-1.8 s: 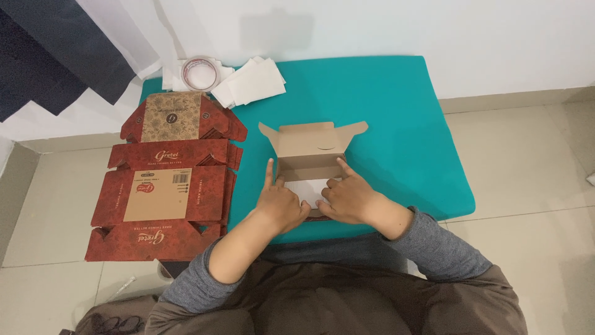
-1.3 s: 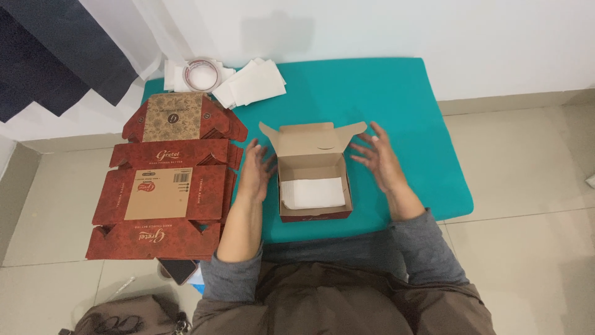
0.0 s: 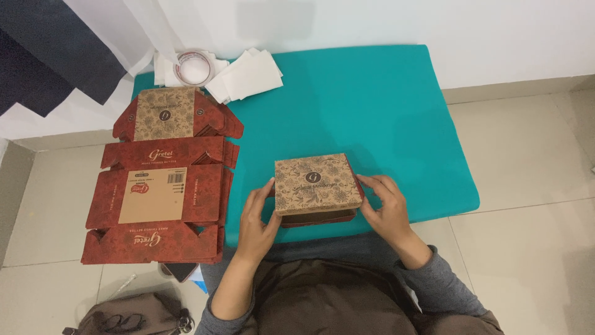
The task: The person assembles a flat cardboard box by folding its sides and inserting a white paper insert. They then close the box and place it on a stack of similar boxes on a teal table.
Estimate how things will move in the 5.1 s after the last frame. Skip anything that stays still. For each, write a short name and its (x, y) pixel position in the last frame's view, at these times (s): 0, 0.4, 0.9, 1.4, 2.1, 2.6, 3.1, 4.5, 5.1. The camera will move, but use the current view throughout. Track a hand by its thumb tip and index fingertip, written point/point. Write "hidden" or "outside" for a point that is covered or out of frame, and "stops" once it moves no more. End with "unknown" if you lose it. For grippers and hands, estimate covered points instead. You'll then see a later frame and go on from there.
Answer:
assembled red cardboard box with floral brown lid: (316, 188) (315, 186) (315, 189) (309, 186) (297, 172) (292, 161) stops
left hand: (275, 209)/(274, 178) (277, 195)/(269, 168) (276, 210)/(275, 176) (272, 199)/(268, 173) (307, 219)/(302, 205) (304, 204)/(288, 187) (295, 199)/(277, 182) (307, 195)/(303, 195) (259, 186)/(253, 178)
right hand: (364, 196)/(358, 177) (356, 187)/(355, 165) (353, 198)/(349, 164) (348, 206)/(345, 168) (334, 192)/(322, 167) (328, 183)/(315, 164) (332, 184)/(331, 160) (325, 185)/(326, 167) (291, 205)/(294, 173)

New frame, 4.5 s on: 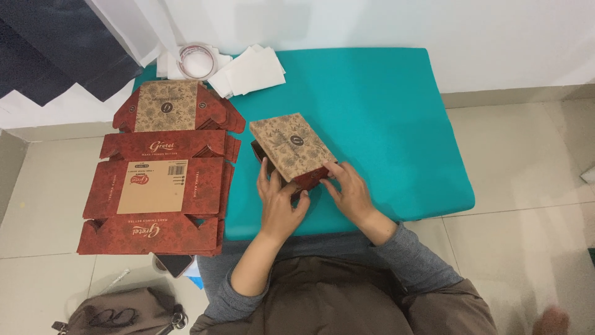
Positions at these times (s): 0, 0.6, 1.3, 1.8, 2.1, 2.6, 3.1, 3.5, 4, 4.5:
assembled red cardboard box with floral brown lid: (293, 153) (292, 155) (322, 154) (325, 153) (324, 154) (327, 155) (327, 153) (326, 156) (326, 156) (307, 166)
left hand: (306, 191)/(301, 191) (258, 181)/(253, 172) (301, 207)/(309, 195) (288, 179)/(302, 160) (290, 179)/(303, 159) (299, 177)/(303, 160) (302, 174)/(301, 157) (300, 180)/(302, 159) (314, 196)/(315, 169) (265, 186)/(273, 165)
right hand: (323, 182)/(325, 163) (289, 199)/(294, 168) (376, 155)/(371, 131) (314, 201)/(321, 194) (318, 190)/(327, 190) (323, 180)/(327, 181) (322, 177)/(323, 174) (326, 192)/(332, 188) (366, 158)/(365, 137) (357, 174)/(355, 152)

